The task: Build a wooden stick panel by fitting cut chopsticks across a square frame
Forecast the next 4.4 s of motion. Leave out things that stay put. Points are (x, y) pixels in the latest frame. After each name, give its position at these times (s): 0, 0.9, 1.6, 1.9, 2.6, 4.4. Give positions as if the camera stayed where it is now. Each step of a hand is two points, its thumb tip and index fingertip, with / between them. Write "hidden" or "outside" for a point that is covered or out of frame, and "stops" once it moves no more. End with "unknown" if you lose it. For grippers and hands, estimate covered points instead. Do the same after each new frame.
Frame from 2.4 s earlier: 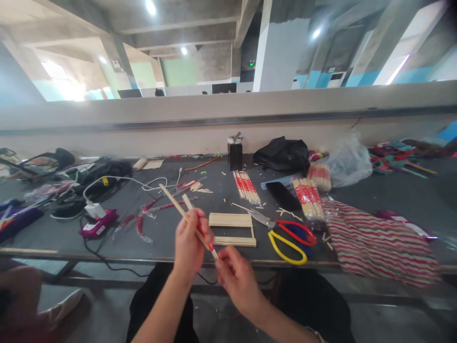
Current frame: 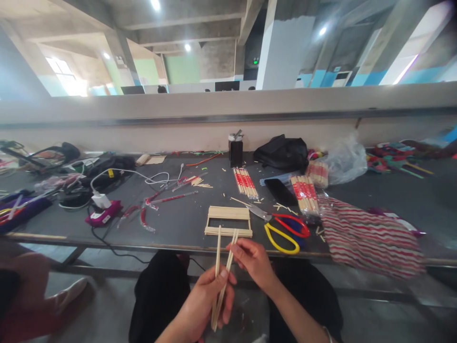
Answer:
bundle of wooden chopsticks: (222, 278) (169, 203) (177, 195) (212, 239) (237, 255) (241, 286)
red and yellow handled scissors: (272, 221) (272, 221) (272, 221) (272, 221) (272, 221) (309, 284)
left hand: (228, 267)/(234, 281) (181, 208)/(183, 210) (185, 207)/(184, 211) (215, 255)/(216, 269) (235, 268)/(242, 295) (238, 307)/(240, 325)
right hand: (232, 245)/(228, 253) (249, 237)/(245, 241) (253, 238)/(250, 240) (258, 243)/(252, 240) (257, 251)/(248, 242) (298, 287)/(282, 255)

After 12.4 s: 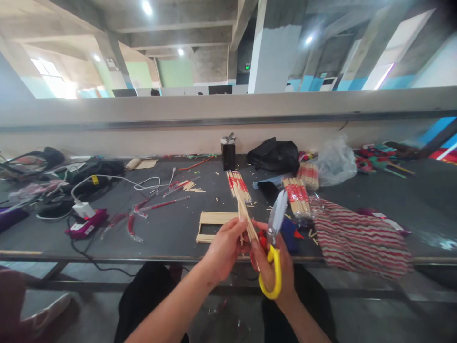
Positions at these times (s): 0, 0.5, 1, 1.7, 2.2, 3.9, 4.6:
bundle of wooden chopsticks: (248, 224) (219, 224) (218, 232) (226, 238) (230, 238) (261, 284) (272, 300)
red and yellow handled scissors: (295, 285) (264, 269) (267, 289) (275, 285) (280, 281) hidden (322, 326)
single cut wooden chopstick: (239, 205) (220, 208) hidden hidden hidden hidden hidden
left hand: (249, 217)/(259, 228) (226, 215)/(226, 219) (219, 222)/(217, 216) (234, 228)/(234, 237) (241, 232)/(242, 242) (266, 327)/(256, 331) (276, 338)/outside

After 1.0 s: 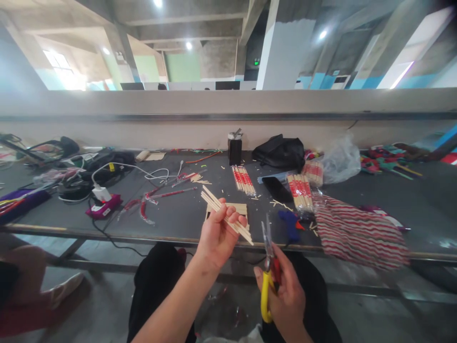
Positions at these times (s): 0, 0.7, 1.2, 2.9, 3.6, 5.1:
bundle of wooden chopsticks: (226, 214) (235, 218) (238, 218) (263, 259) (273, 273) (275, 272)
red and yellow handled scissors: (268, 267) (276, 262) (281, 258) hidden (316, 294) (312, 289)
left hand: (227, 206)/(226, 201) (241, 210)/(242, 216) (247, 214)/(249, 220) (267, 290)/(258, 296) (275, 300)/(260, 310) (269, 309)/(262, 309)
right hand: (258, 268)/(271, 247) (269, 266)/(277, 245) (283, 262)/(286, 246) unknown

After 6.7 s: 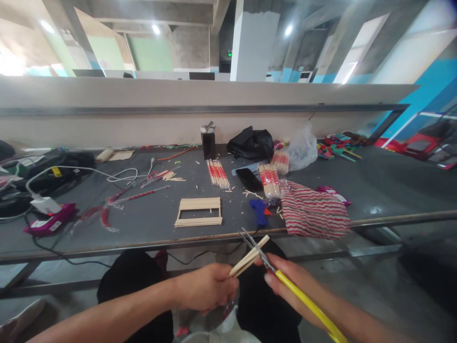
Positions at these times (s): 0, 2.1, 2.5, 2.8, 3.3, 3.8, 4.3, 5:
bundle of wooden chopsticks: (246, 259) (239, 249) (241, 249) (242, 255) (210, 235) (192, 239) (202, 216) (197, 208)
red and yellow handled scissors: (273, 270) (268, 264) (273, 270) (270, 265) (265, 236) (253, 204) (248, 206) (248, 206)
left hand: (240, 286)/(230, 297) (229, 268)/(219, 278) (229, 265)/(220, 276) (230, 272)/(223, 282) (207, 246)/(197, 257) (180, 246)/(177, 253) (191, 220)/(192, 223) (172, 208)/(174, 209)
right hand: (266, 278)/(254, 267) (259, 264)/(257, 269) (262, 267)/(257, 265) (262, 270)/(257, 268) (257, 240)/(260, 224) (252, 211)/(252, 203) (205, 219)/(201, 205) (210, 208)/(207, 209)

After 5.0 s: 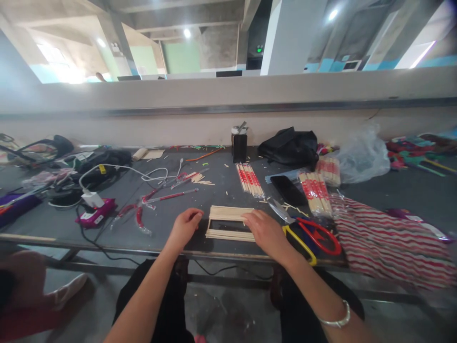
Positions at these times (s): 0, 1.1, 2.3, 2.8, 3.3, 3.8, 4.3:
bundle of wooden chopsticks: (230, 218) (217, 217) (192, 228) stops
left hand: (203, 215)/(204, 215) (213, 206)/(217, 212) (207, 217)/(197, 225) stops
right hand: (246, 220)/(241, 220) (236, 224)/(234, 225) (248, 222)/(250, 226) (260, 221)/(256, 220) (266, 231)/(256, 227) stops

